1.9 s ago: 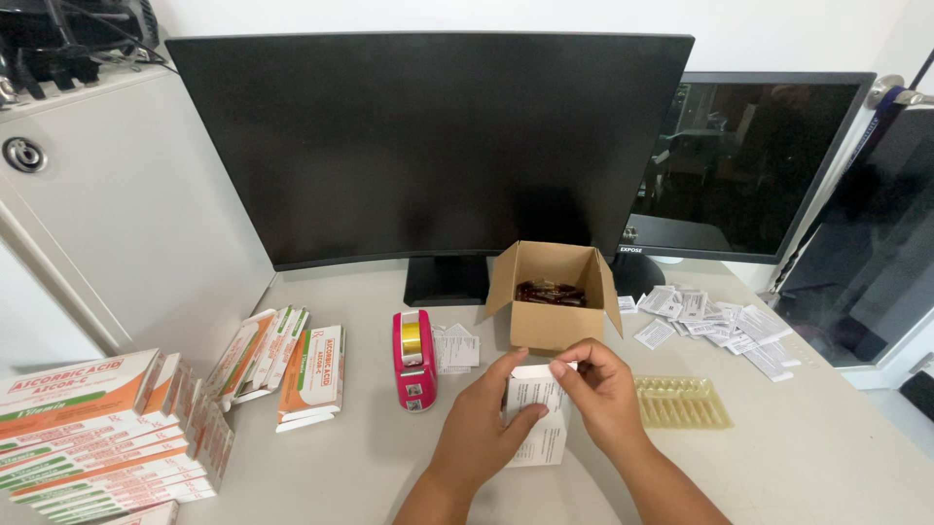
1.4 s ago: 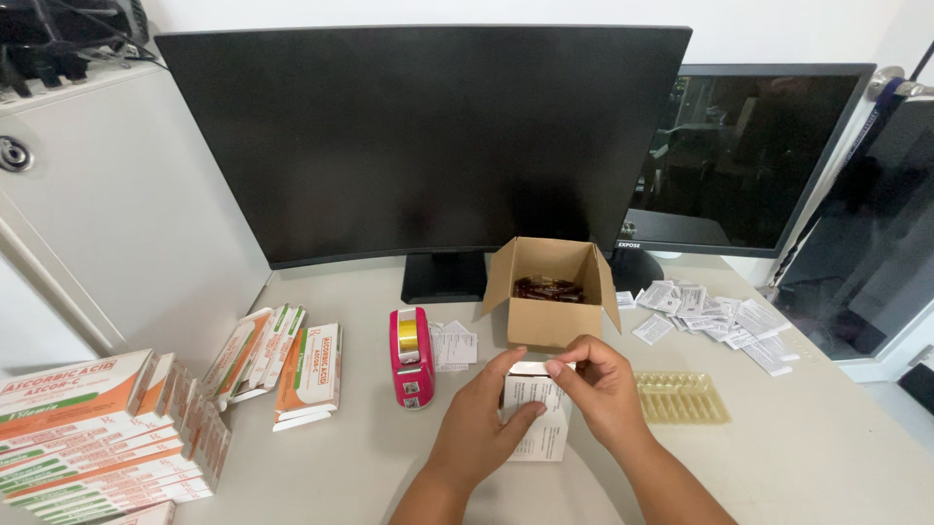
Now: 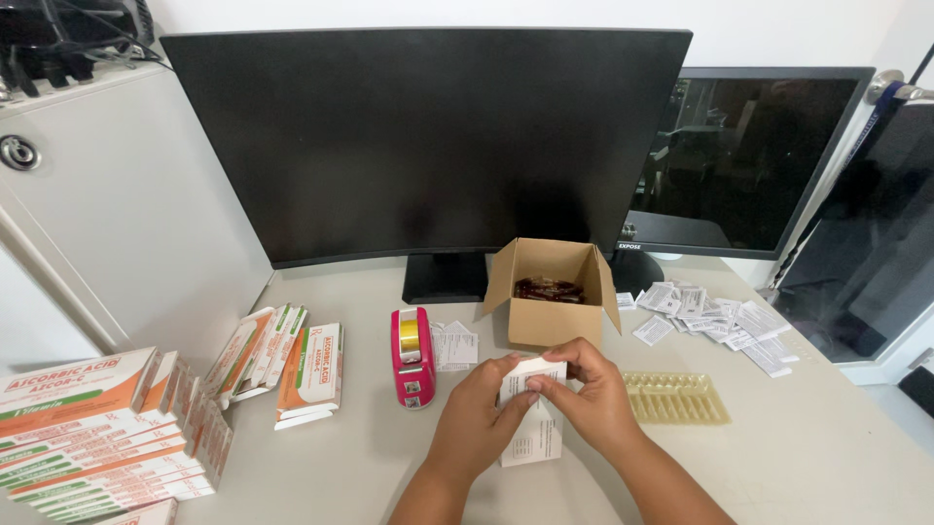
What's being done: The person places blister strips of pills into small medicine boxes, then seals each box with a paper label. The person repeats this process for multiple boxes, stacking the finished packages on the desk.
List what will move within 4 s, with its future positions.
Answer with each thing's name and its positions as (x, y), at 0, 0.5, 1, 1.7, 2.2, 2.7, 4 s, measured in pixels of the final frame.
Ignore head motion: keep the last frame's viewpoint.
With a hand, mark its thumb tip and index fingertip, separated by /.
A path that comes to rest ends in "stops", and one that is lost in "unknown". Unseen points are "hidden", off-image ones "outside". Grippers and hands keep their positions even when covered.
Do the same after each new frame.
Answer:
left hand: (533, 395)/(516, 360) (542, 404)/(522, 368) (538, 402)/(536, 367) (529, 396)/(526, 365) (539, 407)/(540, 362) (548, 420)/(533, 367) (552, 423)/(532, 371)
right hand: (533, 382)/(546, 363) (557, 364)/(556, 357) (561, 360)/(549, 353) (558, 363)/(547, 352) (561, 357)/(548, 350) (558, 359)/(543, 354) (554, 371)/(546, 370)

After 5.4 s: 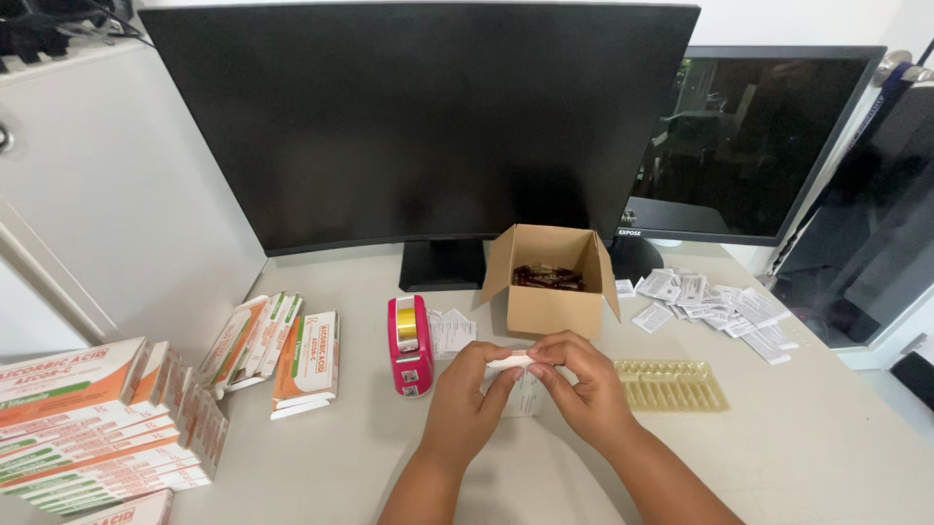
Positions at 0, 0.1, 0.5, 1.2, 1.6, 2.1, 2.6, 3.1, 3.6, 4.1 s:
white and orange medicine box: (517, 386) (517, 387) (519, 384) (513, 383) (510, 385) (380, 416) (427, 457) (432, 460) (427, 461) (412, 452)
left hand: (517, 369)/(504, 356) (516, 373)/(509, 351) (511, 369)/(510, 359) (507, 367)/(512, 354) (496, 364)/(501, 354) (351, 349)/(362, 349) (445, 387)/(417, 393) (438, 373)/(424, 389) (443, 391)/(419, 391) (433, 403)/(423, 379)
right hand: (536, 369)/(537, 361) (536, 368)/(537, 356) (536, 362)/(529, 355) (528, 367)/(531, 359) (532, 364)/(535, 352) (427, 334)/(428, 363) (433, 328)/(432, 341) (426, 332)/(428, 354) (440, 368)/(440, 380) (460, 369)/(459, 370)

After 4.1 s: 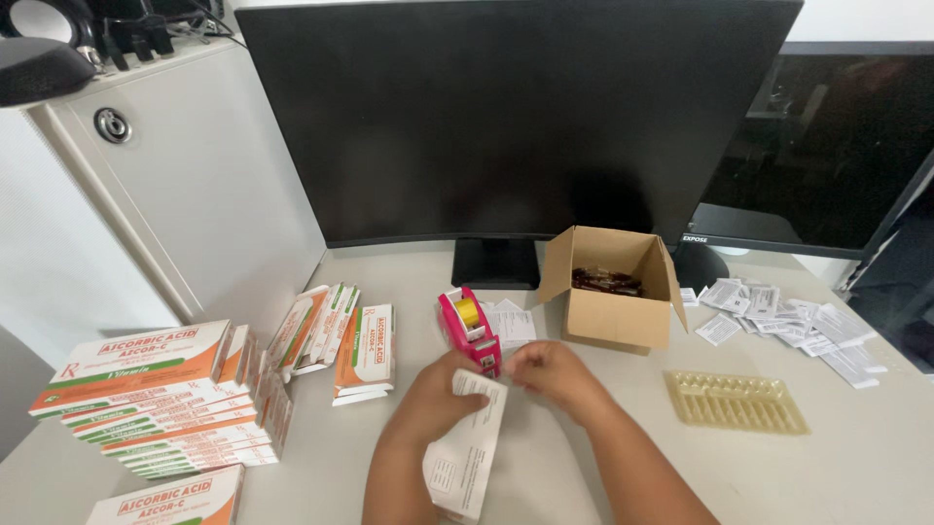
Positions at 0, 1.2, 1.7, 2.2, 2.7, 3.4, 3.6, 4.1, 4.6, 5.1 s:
white and orange medicine box: (466, 445) (551, 383) (552, 391) (552, 392) (555, 388) (560, 395) (563, 400) (562, 405) (538, 372) (527, 384)
piece of clear tape: (509, 365) (575, 344) (563, 346) (555, 347) (558, 347) hidden hidden hidden hidden hidden
left hand: (487, 398)/(478, 373) (574, 377)/(562, 357) (561, 366)/(551, 342) (544, 361)/(551, 347) (555, 359)/(558, 353) (529, 344)/(533, 346) (531, 344)/(536, 345) (539, 349)/(542, 341) (564, 375)/(523, 339) (558, 372)/(506, 322)
right hand: (511, 367)/(510, 367) (565, 348)/(581, 375) (576, 345)/(566, 367) (565, 350)/(559, 365) (566, 352)/(563, 357) (587, 328)/(584, 303) (564, 349)/(563, 314) (552, 350)/(558, 349) (561, 348)/(562, 351) (543, 375)/(543, 364)

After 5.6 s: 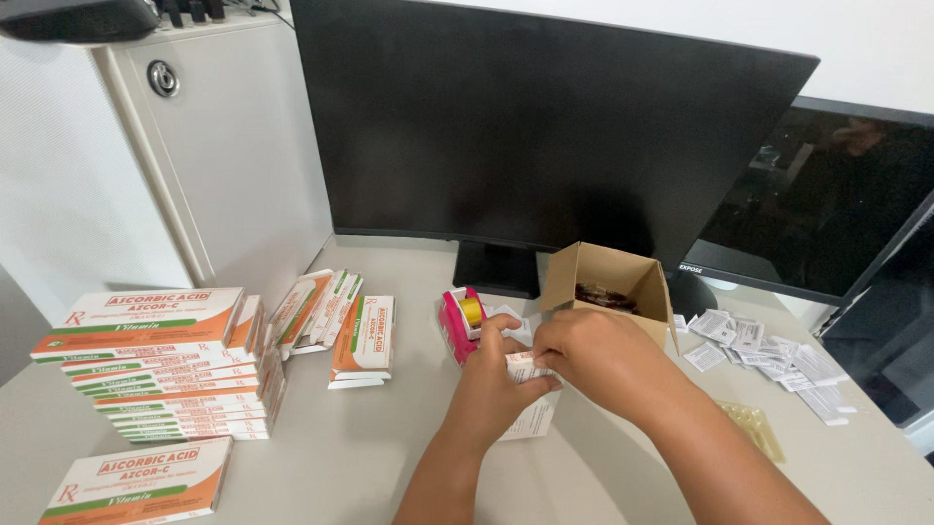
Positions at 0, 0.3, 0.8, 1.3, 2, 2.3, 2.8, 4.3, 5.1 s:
white and orange medicine box: (528, 395) (528, 396) (530, 399) (537, 402) (532, 400) (524, 414) (77, 512) hidden hidden
white and orange medicine box: (363, 334) (363, 334) (363, 334) (363, 334) (363, 334) (363, 334) (363, 334) (520, 359) (536, 469)
left hand: (557, 386)/(518, 324) (558, 385)/(518, 324) (562, 388)/(522, 323) (567, 400)/(529, 316) (554, 387)/(529, 325) (545, 399)/(538, 366) (169, 508)/(151, 475) (499, 461)/(480, 394) (508, 512)/(513, 460)
right hand: (547, 366)/(543, 356) (548, 365)/(544, 352) (540, 368)/(539, 354) (545, 370)/(552, 366) (533, 376)/(539, 357) (535, 384)/(536, 368) (537, 367)/(520, 371) (550, 364)/(552, 349) (705, 471)/(695, 444)

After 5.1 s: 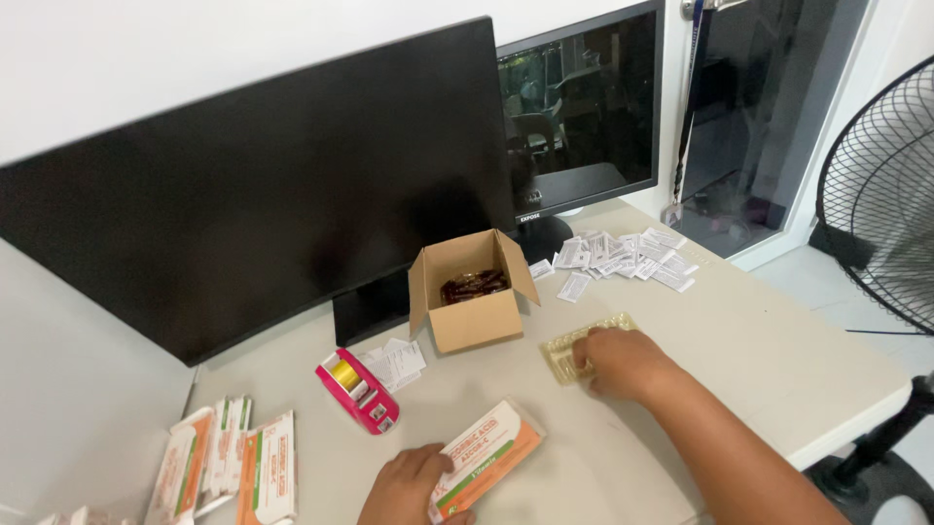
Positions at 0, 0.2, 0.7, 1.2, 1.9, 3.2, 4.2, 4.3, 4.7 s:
white and orange medicine box: (482, 459) (489, 468) (490, 480) (502, 467) (502, 467) hidden hidden hidden hidden
stack of yellowish plastic trays: (591, 347) (595, 347) (596, 349) (570, 363) (595, 357) stops
clear plastic tray: hidden hidden hidden (566, 359) (490, 356) (442, 389) stops
bunch of brown glass ampoules: hidden hidden hidden hidden hidden (468, 299) (445, 345) (448, 368) (438, 394)
left hand: (463, 516)/(449, 468) (461, 518)/(454, 469) (481, 498)/(456, 433) (574, 388)/(532, 330) (427, 416)/(423, 399) (463, 405)/(449, 384) (438, 380)/(393, 359) (440, 380)/(415, 351) (448, 408)/(438, 374)
right hand: (602, 387)/(587, 368) (602, 375)/(594, 372) (591, 364)/(582, 360) (578, 385)/(569, 379) (505, 393)/(492, 384) (475, 315)/(467, 314) (433, 338)/(434, 336) (443, 380)/(446, 375) (456, 375)/(447, 357)

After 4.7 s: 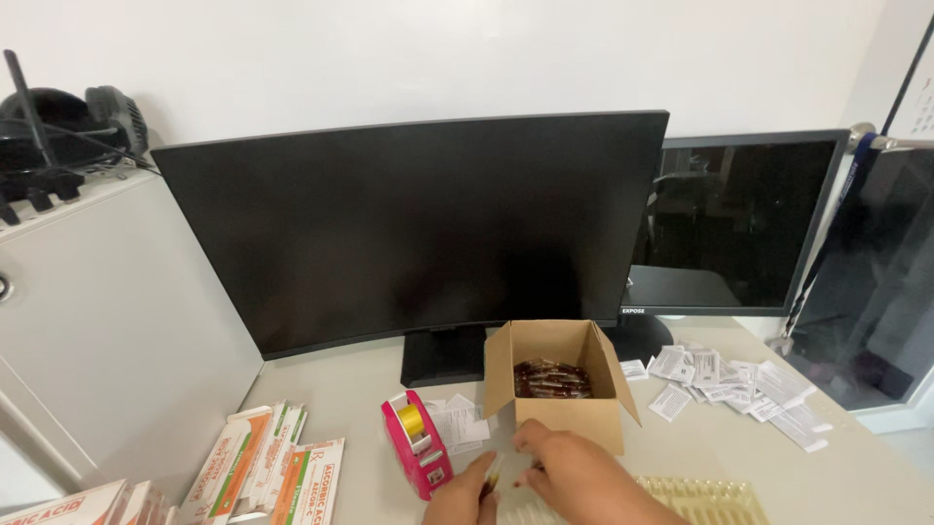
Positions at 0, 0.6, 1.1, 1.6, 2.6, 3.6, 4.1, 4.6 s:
clear plastic tray: (525, 508) (532, 495) (527, 500) (527, 500) (525, 504) (535, 487) (535, 487) hidden
bunch of brown glass ampoules: (490, 483) (487, 517) (492, 520) (493, 520) (486, 514) hidden hidden hidden
open brown cardboard box: (560, 388) (560, 388) (560, 388) (560, 388) (560, 388) (560, 388) (560, 388) (559, 421)
left hand: (489, 498)/(487, 454) (476, 497)/(470, 462) (473, 518)/(473, 490) outside/(467, 494) (470, 514)/(469, 497) (478, 499)/(471, 494) (479, 502)/(476, 491) (521, 472)/(523, 443)
right hand: (527, 475)/(519, 449) outside/(501, 520) outside/(507, 520) outside (488, 514)/(488, 495) (539, 402)/(531, 379) (551, 433)/(535, 407) (570, 449)/(558, 439)

